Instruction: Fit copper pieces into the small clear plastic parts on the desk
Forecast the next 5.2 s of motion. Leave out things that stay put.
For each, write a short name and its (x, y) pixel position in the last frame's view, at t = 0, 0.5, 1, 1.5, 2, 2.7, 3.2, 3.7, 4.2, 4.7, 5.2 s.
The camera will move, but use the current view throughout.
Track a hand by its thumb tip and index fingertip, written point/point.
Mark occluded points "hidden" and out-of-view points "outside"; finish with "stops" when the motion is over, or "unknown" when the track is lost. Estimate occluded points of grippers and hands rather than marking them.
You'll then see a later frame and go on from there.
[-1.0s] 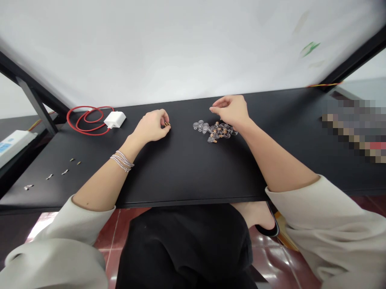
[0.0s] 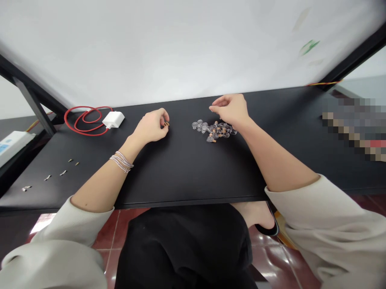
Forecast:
left hand: (166, 128)/(168, 123) (167, 128)/(168, 122) (162, 123)/(164, 115) (163, 123)/(166, 116) (163, 123)/(165, 117) (162, 122)/(165, 117) (162, 122)/(165, 118) (183, 131)/(184, 127) (188, 130)/(189, 128) stops
right hand: (209, 107)/(211, 105) (208, 108)/(212, 105) (201, 115)/(202, 108) (200, 125)/(200, 118) (203, 125)/(201, 118) (203, 126)/(200, 120) (203, 127)/(199, 121) (203, 128)/(197, 122) (205, 128)/(196, 122) stops

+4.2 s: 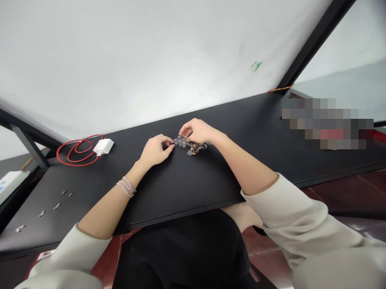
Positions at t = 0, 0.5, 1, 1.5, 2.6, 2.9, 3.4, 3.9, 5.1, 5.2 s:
small clear plastic part: hidden hidden hidden (190, 138) (166, 136) (165, 137) (166, 135) (171, 123) (189, 134) (189, 136)
left hand: (172, 146)/(173, 144) (173, 145)/(174, 145) (172, 145)/(173, 144) (168, 146)/(168, 144) (172, 140)/(168, 135) (169, 137)/(163, 136) (166, 136)/(164, 139) (160, 134)/(157, 135) (146, 131)/(144, 132) (146, 132)/(145, 132)
right hand: (188, 142)/(179, 138) (188, 142)/(179, 138) (188, 141)/(180, 137) (191, 141)/(192, 139) (162, 138)/(167, 135) (163, 139)/(167, 136) (166, 137)/(166, 133) (169, 121)/(170, 123) (190, 137)/(188, 134) (191, 139)/(188, 136)

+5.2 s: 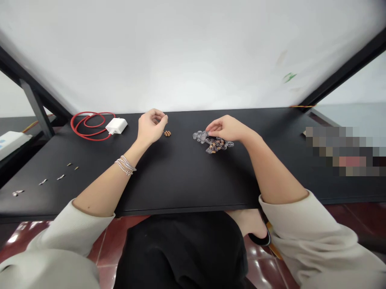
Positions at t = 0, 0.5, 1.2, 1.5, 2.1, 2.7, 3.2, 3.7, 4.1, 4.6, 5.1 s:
small clear plastic part: hidden hidden hidden hidden hidden hidden (225, 138) (220, 130) (215, 128) (211, 132) hidden
small copper piece: hidden hidden (188, 129) (189, 129) (165, 133) (168, 136) hidden hidden hidden hidden hidden
left hand: (165, 119)/(164, 119) (168, 120)/(167, 120) (190, 131)/(187, 128) (192, 128)/(185, 129) (168, 134)/(164, 134) (167, 137)/(166, 136) (180, 141)/(178, 140) (184, 144)/(181, 144) stops
right hand: (208, 136)/(205, 133) (208, 136)/(205, 132) (185, 128)/(188, 131) (186, 129)/(186, 131) (196, 121)/(194, 122) (195, 121)/(195, 123) (223, 140)/(228, 139) (217, 134)/(219, 130) (211, 125)/(213, 124) (210, 133)/(211, 130) (208, 138)/(209, 135)

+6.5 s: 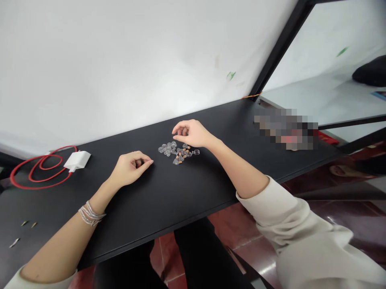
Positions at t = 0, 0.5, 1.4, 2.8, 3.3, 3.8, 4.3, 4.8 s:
small clear plastic part: hidden hidden hidden hidden hidden (172, 166) (161, 159) (154, 147)
left hand: (152, 162)/(151, 163) (165, 139)/(162, 144) (170, 142)/(168, 144) unknown
right hand: (174, 140)/(174, 137) (183, 149)/(185, 147) (163, 137)/(170, 137) unknown

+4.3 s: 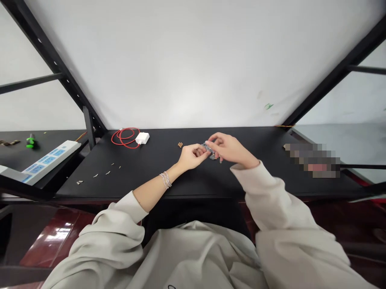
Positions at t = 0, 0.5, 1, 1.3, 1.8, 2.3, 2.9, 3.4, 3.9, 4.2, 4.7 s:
small clear plastic part: (208, 149) (203, 140) (202, 141) (212, 134) (214, 142) (213, 145) hidden hidden hidden hidden hidden
small copper piece: hidden (202, 142) (201, 143) (201, 147) (201, 153) (201, 155) (186, 145) (181, 144) (174, 155) (178, 155) (178, 146)
left hand: (212, 152)/(205, 154) (205, 142)/(199, 144) (203, 145)/(200, 146) (202, 148)/(199, 148) (201, 155)/(199, 155) (201, 155)/(199, 156) (186, 146)/(185, 143) (181, 147)/(181, 147) (174, 157)/(173, 153) (178, 157)/(176, 155) (176, 149)/(177, 149)
right hand: (204, 145)/(208, 145) (202, 138)/(202, 138) (199, 136)/(205, 144) (209, 130)/(212, 136) (214, 143)/(214, 140) (214, 148)/(212, 142) stops

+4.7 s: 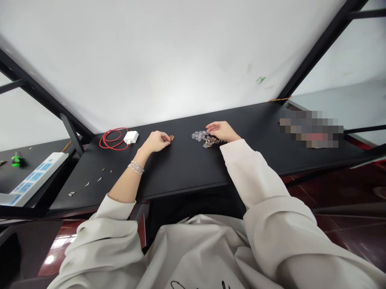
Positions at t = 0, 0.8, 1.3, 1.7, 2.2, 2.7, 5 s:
left hand: (168, 144)/(170, 143) (170, 139)/(170, 139) (183, 141)/(182, 142) (190, 149)/(190, 149) (194, 150)/(194, 150) (300, 249)/(294, 247) (168, 217)/(167, 211)
right hand: (210, 135)/(206, 129) (210, 134)/(206, 129) (214, 132)/(210, 129) (216, 142)/(216, 139) (218, 141)/(216, 136) (228, 116)/(228, 114) (263, 201)/(272, 207)

